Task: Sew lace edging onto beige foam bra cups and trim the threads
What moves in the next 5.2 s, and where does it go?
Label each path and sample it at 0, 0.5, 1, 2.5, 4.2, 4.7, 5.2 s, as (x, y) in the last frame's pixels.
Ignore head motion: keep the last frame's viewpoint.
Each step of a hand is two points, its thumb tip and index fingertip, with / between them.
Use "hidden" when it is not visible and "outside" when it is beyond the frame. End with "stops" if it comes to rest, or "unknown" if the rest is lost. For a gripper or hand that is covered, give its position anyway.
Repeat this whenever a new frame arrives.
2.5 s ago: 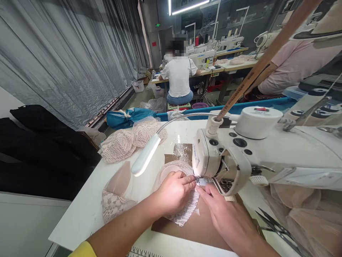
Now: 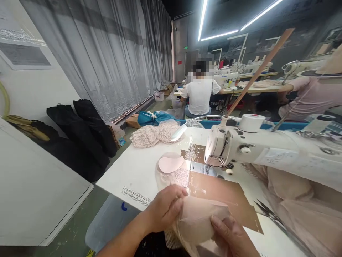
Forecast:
beige foam bra cup with lace: (173, 170) (147, 165) stops
beige foam bra cup with lace: (199, 225) (202, 218) (205, 211) (198, 223) (203, 228) (201, 219) (199, 212)
left hand: (181, 197)/(184, 197) (166, 196)/(168, 174) (184, 209)/(191, 208) (192, 208)/(203, 205) (192, 237)/(194, 199) (202, 220)/(199, 211) (201, 202)/(200, 199)

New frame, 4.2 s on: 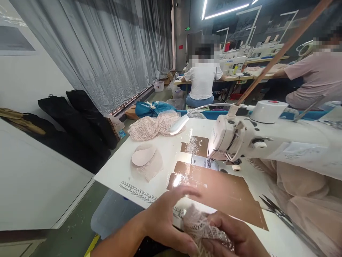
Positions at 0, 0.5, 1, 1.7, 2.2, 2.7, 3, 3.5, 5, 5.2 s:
beige foam bra cup with lace: (206, 232) (202, 219) (201, 211) (210, 209) (195, 182) (187, 167) (187, 166) (191, 163) (199, 197) (200, 197)
left hand: (193, 242)/(196, 199) (204, 222)/(200, 210) (203, 202)/(201, 197) (212, 198)/(202, 204) (180, 151)/(177, 159) (209, 183)/(205, 184) (209, 171)/(209, 174) (205, 169)/(209, 168) (201, 177)/(205, 173) (206, 184)/(207, 172)

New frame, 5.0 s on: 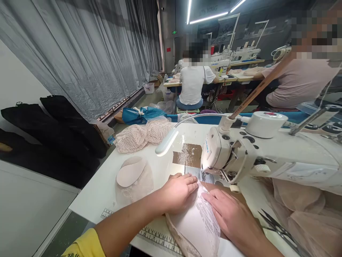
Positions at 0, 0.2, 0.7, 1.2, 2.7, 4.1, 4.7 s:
beige foam bra cup with lace: (195, 221) (196, 221) (192, 211) (187, 199) (183, 198) stops
left hand: (195, 195)/(200, 189) (202, 205)/(202, 187) (196, 196)/(204, 181) (191, 193)/(201, 187) (194, 198)/(194, 195) (193, 207)/(205, 199) (193, 204)/(204, 192)
right hand: (214, 203)/(203, 201) (217, 202)/(204, 198) (218, 199)/(205, 194) (218, 198)/(209, 193) (220, 218)/(208, 219) (230, 222)/(208, 210) (226, 217)/(211, 215)

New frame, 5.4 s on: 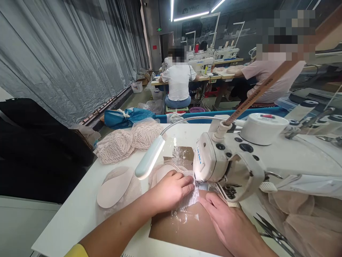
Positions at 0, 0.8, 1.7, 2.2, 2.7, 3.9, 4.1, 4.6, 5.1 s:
beige foam bra cup with lace: (175, 186) (172, 176) (180, 214) (179, 204) (178, 192) (176, 184) stops
left hand: (188, 195)/(196, 187) (185, 190)/(194, 185) (194, 210)/(195, 198) (188, 206)/(197, 190) (191, 200)/(196, 190) (193, 210)/(197, 199) (189, 205)/(199, 197) (196, 204)/(198, 194) (196, 206)/(192, 198)
right hand: (215, 206)/(198, 198) (212, 199)/(198, 190) (214, 204)/(200, 194) (213, 204)/(199, 192) (214, 202)/(199, 190) (210, 204)/(197, 194) (211, 205)/(197, 193) (213, 203)/(199, 190) (212, 202)/(201, 190)

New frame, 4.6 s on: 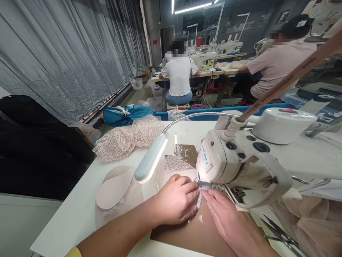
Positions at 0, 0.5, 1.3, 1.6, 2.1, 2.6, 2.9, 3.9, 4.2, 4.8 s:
beige foam bra cup with lace: (118, 193) (118, 193) (118, 193) (118, 193) (118, 193) (118, 193) (118, 193) (116, 201) outside (188, 223)
beige foam bra cup with lace: (177, 182) (178, 183) (178, 184) (178, 183) (177, 182) (178, 179) (178, 173) (162, 164) stops
left hand: (200, 206)/(201, 195) (200, 207)/(195, 198) (199, 203)/(193, 201) (201, 205)/(199, 201) (199, 205)/(201, 193) (196, 198)/(197, 189) (190, 187)/(193, 176) (113, 178)/(109, 174) (127, 227)/(127, 225) (180, 189)/(183, 178)

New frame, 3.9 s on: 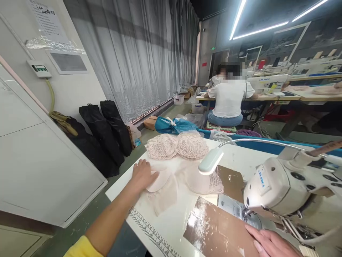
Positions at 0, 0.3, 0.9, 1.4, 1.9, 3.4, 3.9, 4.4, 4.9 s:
beige foam bra cup with lace: (160, 188) (168, 237) (225, 245) (229, 256) (233, 250) (217, 233) (218, 228) (217, 223) (218, 222)
left hand: (160, 171)/(155, 166) (171, 209)/(168, 210) (219, 208)/(224, 200) (225, 205)/(235, 206) (241, 244)/(245, 227) (245, 249)/(243, 230) (240, 238)/(240, 223) (235, 234)/(249, 231) (234, 231)/(251, 228)

